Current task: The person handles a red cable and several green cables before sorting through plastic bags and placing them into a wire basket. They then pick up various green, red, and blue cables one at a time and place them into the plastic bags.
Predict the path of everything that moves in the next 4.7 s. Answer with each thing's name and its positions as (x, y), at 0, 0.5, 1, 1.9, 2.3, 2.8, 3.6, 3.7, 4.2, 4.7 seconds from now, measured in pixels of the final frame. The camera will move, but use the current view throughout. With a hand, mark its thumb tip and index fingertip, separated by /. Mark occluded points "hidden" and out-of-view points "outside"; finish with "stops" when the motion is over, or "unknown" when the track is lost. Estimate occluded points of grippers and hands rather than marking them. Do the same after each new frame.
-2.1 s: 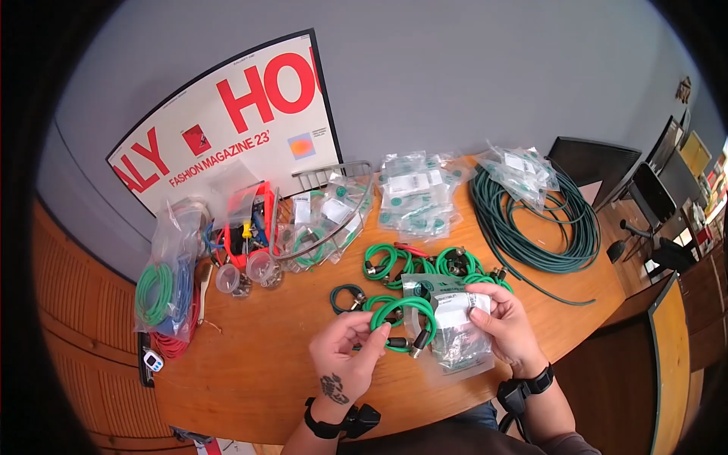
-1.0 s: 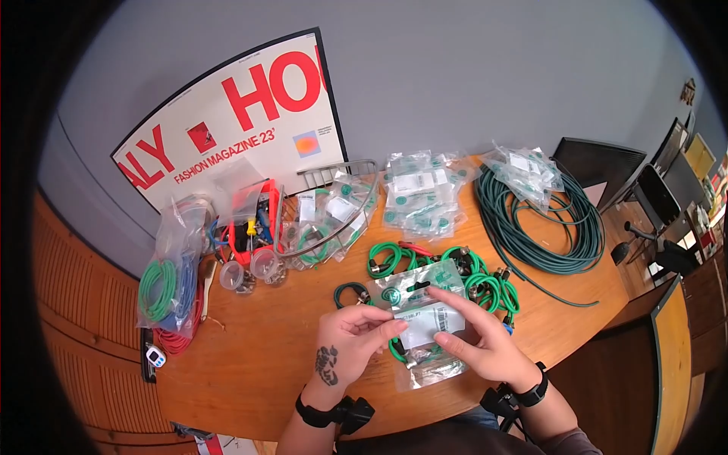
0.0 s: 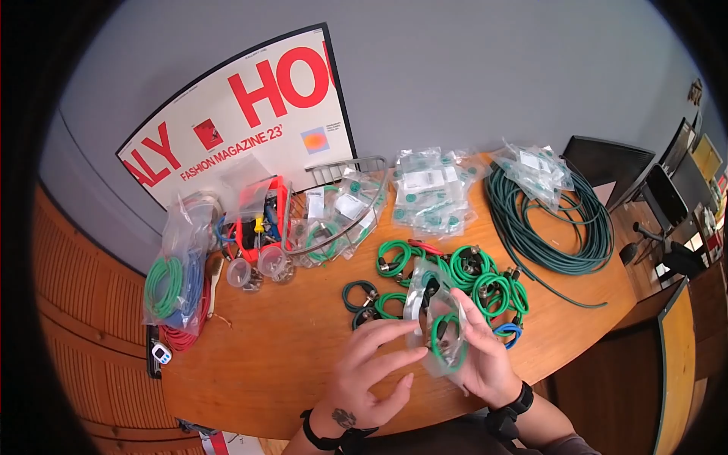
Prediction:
coiled green cable: (446, 337) (418, 335) (398, 338) (319, 224) (322, 229) hidden hidden hidden hidden hidden
clear labeled plastic bag: (437, 321) (419, 346) (396, 338) (319, 219) (322, 223) stops
coiled green cable: (394, 257) (394, 257) (394, 257) (394, 257) (394, 257) (394, 257) (394, 257) (394, 257) (388, 264) (396, 309)
clear labeled plastic bag: (428, 179) (428, 179) (428, 179) (428, 179) (428, 179) (428, 179) (521, 199) (516, 234) (489, 314) (455, 311)
left hand: (408, 370)/(422, 351) (351, 331)/(355, 320) (384, 345)/(382, 321) (314, 208)/(322, 201) (308, 217)/(314, 212) (353, 287)/(351, 281) (352, 303)/(353, 299) (370, 295)/(369, 285) (395, 280)/(391, 268) (356, 307)/(367, 292)
right hand: (465, 325)/(450, 291) (430, 347)/(418, 308) (401, 375)/(396, 321) (482, 355)/(496, 303) (487, 355)/(495, 311) (461, 193)/(452, 186) (534, 204)/(527, 184) (536, 243)/(532, 221) (513, 316)/(516, 297) (475, 322)/(474, 301)

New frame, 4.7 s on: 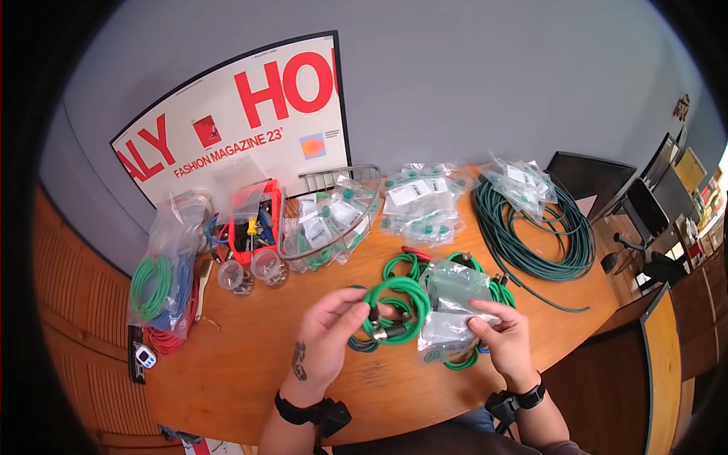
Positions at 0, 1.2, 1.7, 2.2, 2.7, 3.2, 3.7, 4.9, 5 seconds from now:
coiled green cable: (396, 311) (404, 341) (409, 341) (391, 330) (352, 199) (359, 196) hidden hidden hidden
clear labeled plastic bag: (453, 312) (402, 336) (401, 348) (390, 330) (354, 199) (361, 195) (351, 203) stops
coiled green cable: (402, 271) (402, 271) (402, 271) (402, 271) (402, 271) (402, 271) (402, 271) (417, 338) (408, 339)
clear labeled plastic bag: (417, 191) (417, 191) (417, 191) (417, 191) (417, 191) (417, 191) (420, 178) (459, 328) (455, 327)
left hand: (362, 307)/(371, 292) (384, 322)/(384, 317) (366, 332)/(369, 317) (378, 322)/(370, 305) (347, 183)/(340, 180) (355, 185)/(347, 174) (350, 289)/(350, 284) (404, 339)/(404, 319) (396, 342)/(394, 321)
right hand: (472, 322)/(470, 303) (416, 359)/(405, 309) (422, 354)/(412, 315) (417, 372)/(416, 316) (499, 367)/(506, 309) (470, 198)/(464, 189) (433, 185)/(439, 157) (486, 316)/(485, 301) (483, 316)/(479, 303)

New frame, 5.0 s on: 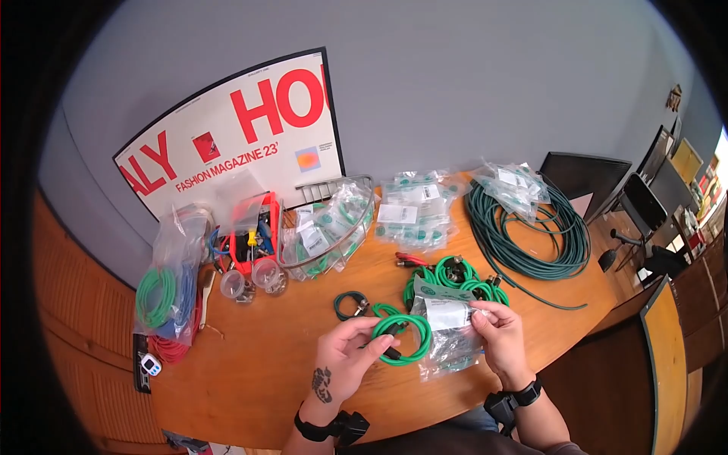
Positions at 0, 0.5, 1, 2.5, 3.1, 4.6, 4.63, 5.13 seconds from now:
coiled green cable: (402, 339) (385, 344) (399, 346) (400, 358) (398, 354) (316, 209) (314, 204) (321, 201)
clear labeled plastic bag: (448, 328) (425, 339) (405, 332) (392, 352) (382, 351) (315, 207) (314, 206) (320, 203)
left hand: (388, 341)/(386, 321) (373, 345)/(371, 326) (378, 346)/(377, 333) (380, 349)/(377, 335) (345, 339)/(341, 304) (295, 301)/(316, 292) (296, 301)/(316, 292) (302, 303)/(319, 295)
right hand: (474, 316)/(470, 303) (451, 325)/(444, 311) (414, 359)/(434, 297) (427, 329)/(388, 340) (424, 334)/(398, 332) (311, 203)/(315, 194) (311, 201)/(314, 193) (315, 200)/(330, 180)

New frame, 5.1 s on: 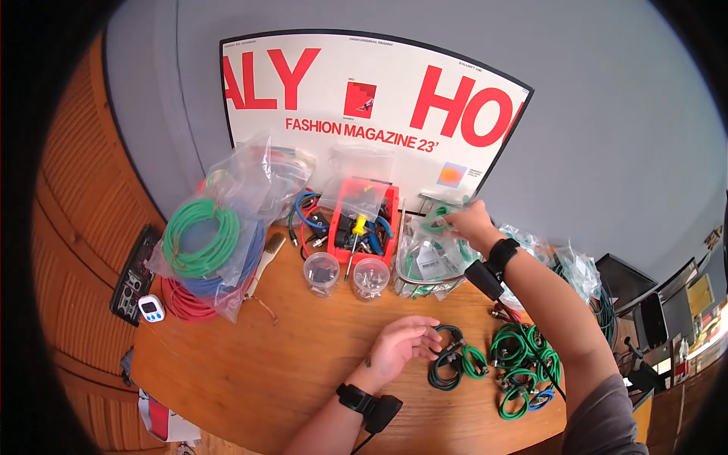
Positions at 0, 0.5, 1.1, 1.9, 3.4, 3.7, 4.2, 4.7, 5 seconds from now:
clear labeled plastic bag: (439, 222) (441, 235) (433, 240) (426, 246) stops
coiled green cable: (474, 362) (474, 362) (474, 362) (474, 362) (437, 338) (450, 347) (450, 345) (466, 364) (467, 365)
clear labeled plastic bag: hidden hidden hidden (534, 250) (520, 378) (510, 380) (500, 384) (512, 382) (520, 381)
left hand: (419, 328)/(436, 324) (421, 331)/(437, 326) (423, 334)/(437, 329) (426, 333)/(439, 330) (431, 342)/(435, 332) (444, 351)/(448, 340) (448, 354)/(448, 341) (464, 370)/(462, 366) (462, 373)/(458, 372)
right hand: (445, 220)/(462, 206) (435, 219)/(434, 218) (424, 236)/(422, 235) (531, 252)/(551, 220) (507, 369)/(523, 339) (504, 371)/(515, 340) (500, 378)/(506, 341) (506, 388)/(512, 343) (518, 388)/(523, 340)

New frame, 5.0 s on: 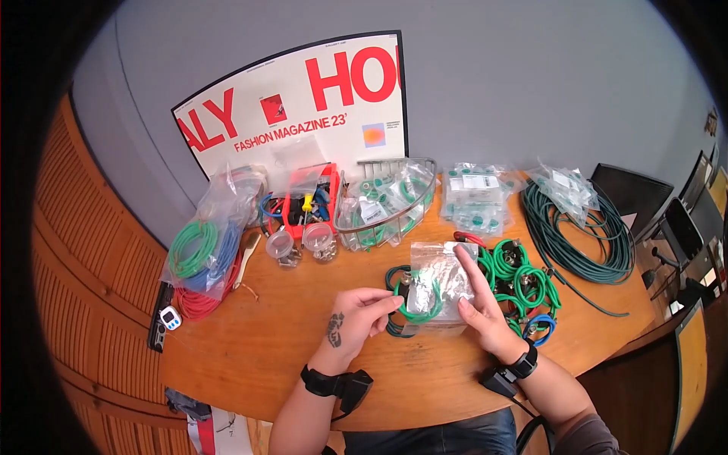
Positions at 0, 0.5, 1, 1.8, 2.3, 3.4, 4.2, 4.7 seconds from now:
coiled green cable: (419, 297) (429, 307) (437, 309) (348, 194) (397, 191) hidden hidden hidden
clear labeled plastic bag: (438, 287) (425, 302) (422, 315) (330, 198) (386, 194) (377, 200) stops
clear labeled plastic bag: hidden hidden hidden (481, 213) (481, 213) (486, 214) (430, 310) (406, 323)
left hand: (397, 299)/(398, 301) (410, 313)/(408, 308) (390, 287)/(393, 278) (345, 193)/(342, 176) (403, 193)/(402, 187) (470, 214)/(470, 207) (380, 326)/(397, 321) (366, 265)/(385, 258)
right hand: (457, 303)/(459, 251) (446, 321)/(439, 266) (429, 321)/(439, 271) (423, 335)/(419, 305) (424, 342)/(412, 334) (424, 337)/(414, 339) (458, 292)/(419, 290) (417, 324)/(406, 314)

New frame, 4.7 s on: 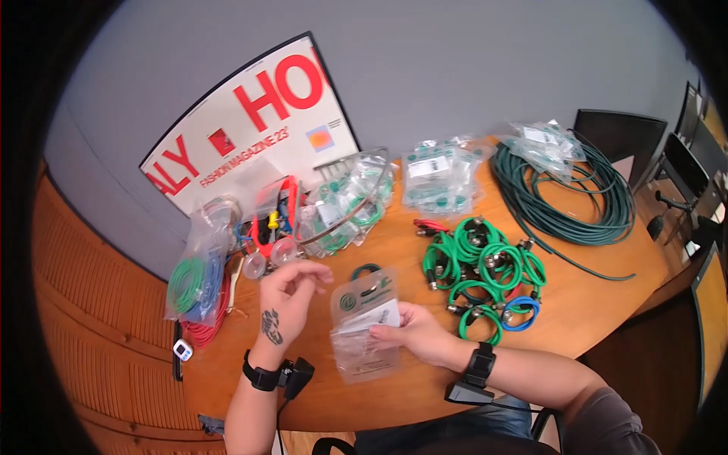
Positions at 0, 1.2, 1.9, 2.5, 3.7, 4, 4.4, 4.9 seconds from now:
coiled green cable: (500, 267) (331, 245) (304, 317) (317, 321) (356, 317) (374, 323) (379, 310) (370, 307)
clear labeled plastic bag: (365, 325) (371, 305) (372, 313) (372, 311) (367, 308) (367, 310) (372, 307) (367, 292)
left hand: (308, 278)/(323, 269) (324, 265)/(311, 230) (295, 324)/(282, 306) (309, 324)/(299, 303) (341, 321)/(333, 300) (351, 324)/(349, 312) (334, 306)/(333, 287) (355, 301)/(350, 276)
right hand: (374, 327)/(365, 317) (386, 306)/(383, 290) (381, 312)/(391, 279) (383, 307)/(392, 272) (393, 296)/(387, 278) (390, 299)/(379, 284) (391, 298)/(373, 284) (386, 308)/(376, 285)

